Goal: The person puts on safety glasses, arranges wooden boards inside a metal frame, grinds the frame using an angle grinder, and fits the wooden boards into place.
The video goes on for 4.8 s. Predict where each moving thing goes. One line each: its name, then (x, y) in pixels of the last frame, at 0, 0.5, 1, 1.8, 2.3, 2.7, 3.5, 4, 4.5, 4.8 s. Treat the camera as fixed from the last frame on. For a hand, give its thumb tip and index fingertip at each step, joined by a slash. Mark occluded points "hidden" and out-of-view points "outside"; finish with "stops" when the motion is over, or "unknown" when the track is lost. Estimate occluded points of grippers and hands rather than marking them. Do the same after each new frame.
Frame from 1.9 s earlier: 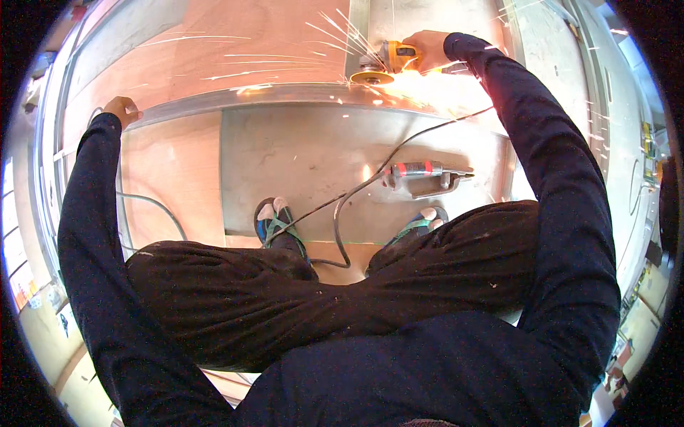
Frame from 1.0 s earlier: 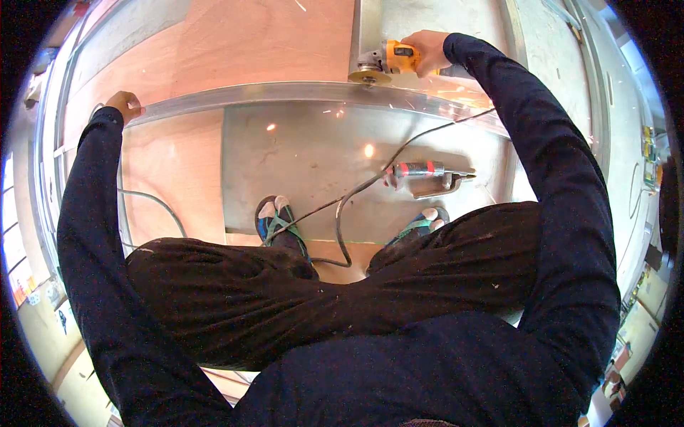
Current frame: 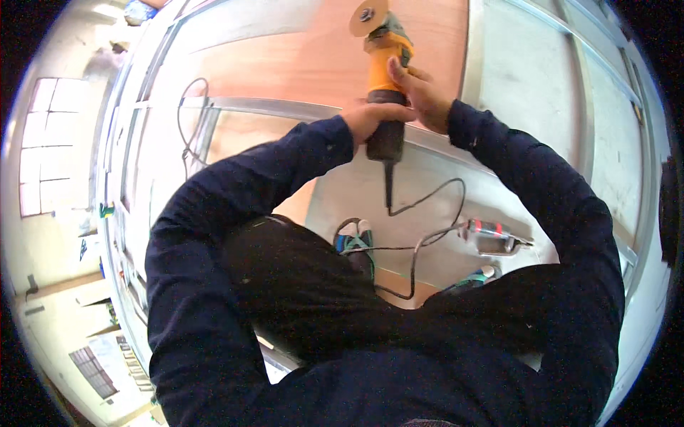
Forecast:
yellow angle grinder: (386, 73) (234, 177) (229, 207) (223, 219) (222, 214) hidden hidden hidden hidden hidden
small flat metal piece: hidden hidden hidden hidden hidden (399, 69) (510, 90) (491, 130) (474, 114) (459, 122)
left hand: (405, 108)/(398, 118) (260, 193)/(253, 201) (253, 213)/(250, 224) (242, 233)/(235, 240) (260, 189)/(264, 186) (420, 56)/(426, 56) (350, 57)/(347, 57) (299, 72)/(280, 77) (301, 71)/(286, 76) (302, 71)/(287, 76)
right hand: (391, 63)/(381, 77) (433, 140)/(435, 132) (447, 150)/(447, 139) (459, 159)/(459, 151) (434, 142)/(435, 138) (413, 65)/(409, 67) (505, 79)/(501, 79) (495, 130)/(492, 128) (480, 116)/(483, 116) (463, 122)/(466, 121)

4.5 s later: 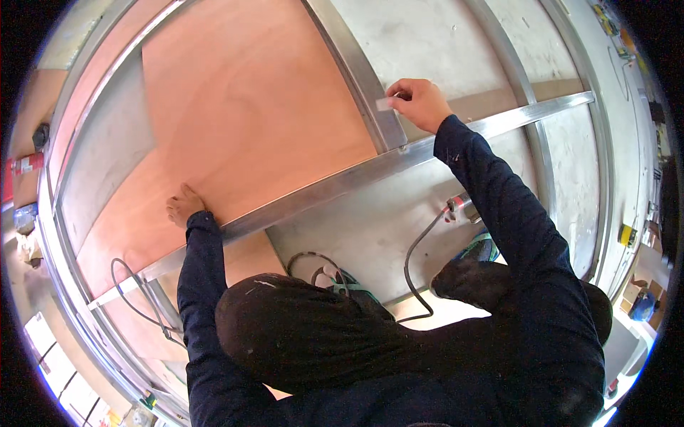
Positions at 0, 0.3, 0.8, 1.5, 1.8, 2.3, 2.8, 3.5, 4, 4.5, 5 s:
small flat metal piece: (385, 104) (375, 124) (359, 90) (346, 66) (346, 64) (346, 62) (342, 66) hidden hidden hidden hidden
left hand: (184, 184)/(175, 200) (185, 183)/(176, 198) (184, 185)/(175, 199) (184, 184)/(175, 199) (186, 184)/(176, 198) (191, 181)/(179, 195) (186, 183)/(175, 199) (167, 187)/(172, 205) stops
right hand: (394, 102)/(395, 97) (380, 121)/(381, 116) (362, 87)/(364, 84) (347, 59)/(347, 56) (346, 54)/(347, 53) (344, 56)/(349, 55) (343, 57)/(344, 57) (347, 59)/(348, 57) (339, 55)/(341, 54) stops

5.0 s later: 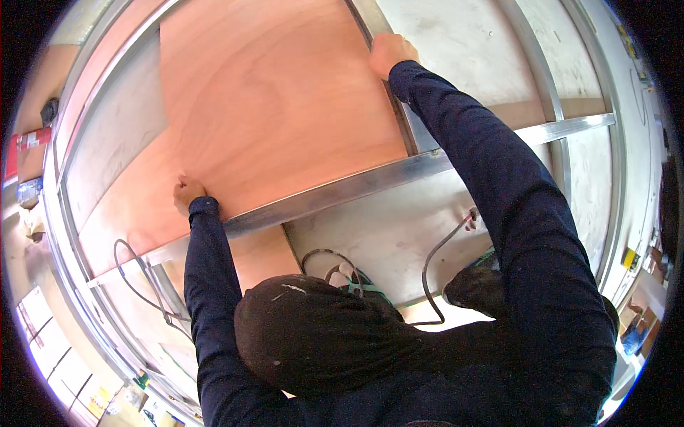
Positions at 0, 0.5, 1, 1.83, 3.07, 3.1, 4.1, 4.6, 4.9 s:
left hand: (181, 175)/(187, 185) (182, 174)/(188, 184) (181, 176)/(187, 185) (181, 172)/(185, 183) (276, 190)/(258, 139) (277, 190)/(258, 140) (230, 178)/(202, 185) (231, 182)/(200, 195) (223, 183)/(194, 196)
right hand: (380, 49)/(383, 48) (380, 45)/(381, 44) (391, 45)/(397, 43) (390, 74)/(408, 74) (387, 100)/(414, 55) (386, 101)/(413, 56) (391, 96)/(407, 52) (385, 68)/(378, 42) (380, 58)/(380, 49)

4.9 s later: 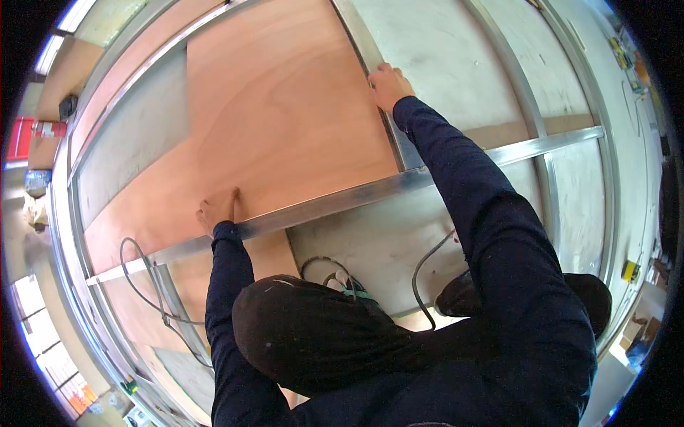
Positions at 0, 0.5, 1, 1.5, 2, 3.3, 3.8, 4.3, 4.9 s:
small flat metal piece: hidden (412, 93) (414, 97) (417, 95) hidden outside hidden (25, 161) (70, 221)
left hand: (232, 196)/(204, 206) (358, 145)/(374, 114) (361, 142)/(374, 110) (365, 142)/(381, 123) (349, 195)/(345, 189) (109, 376)/(112, 366) (98, 294)/(106, 290) (45, 235)/(47, 230) (70, 237)/(69, 233)
right hand: (372, 89)/(372, 81) (407, 92)/(413, 95) (411, 94)/(416, 96) (410, 92)/(416, 94) (501, 172)/(511, 171) outside unknown

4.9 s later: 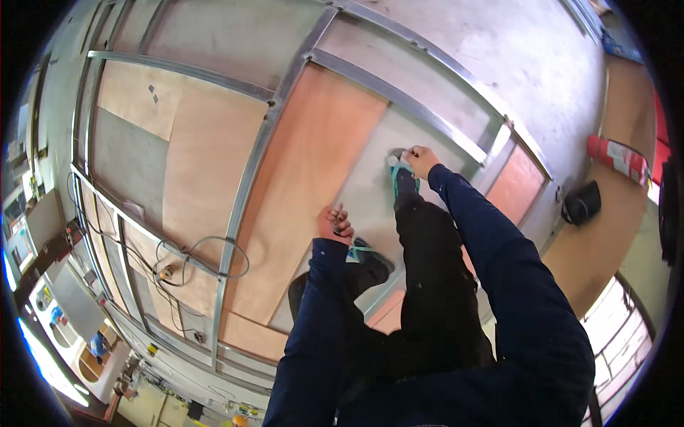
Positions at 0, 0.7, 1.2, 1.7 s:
small flat metal piece: (407, 156) (392, 124) (392, 100) (352, 69)
long plywood board: (294, 181) (294, 181) (308, 157) (309, 157)
left hand: (329, 205)/(339, 206) (340, 162)/(351, 164) (341, 165)/(348, 166) (340, 167)/(349, 163)
right hand: (404, 152)/(405, 159) (387, 110)/(387, 112) (395, 97)/(390, 94) (354, 71)/(353, 68)

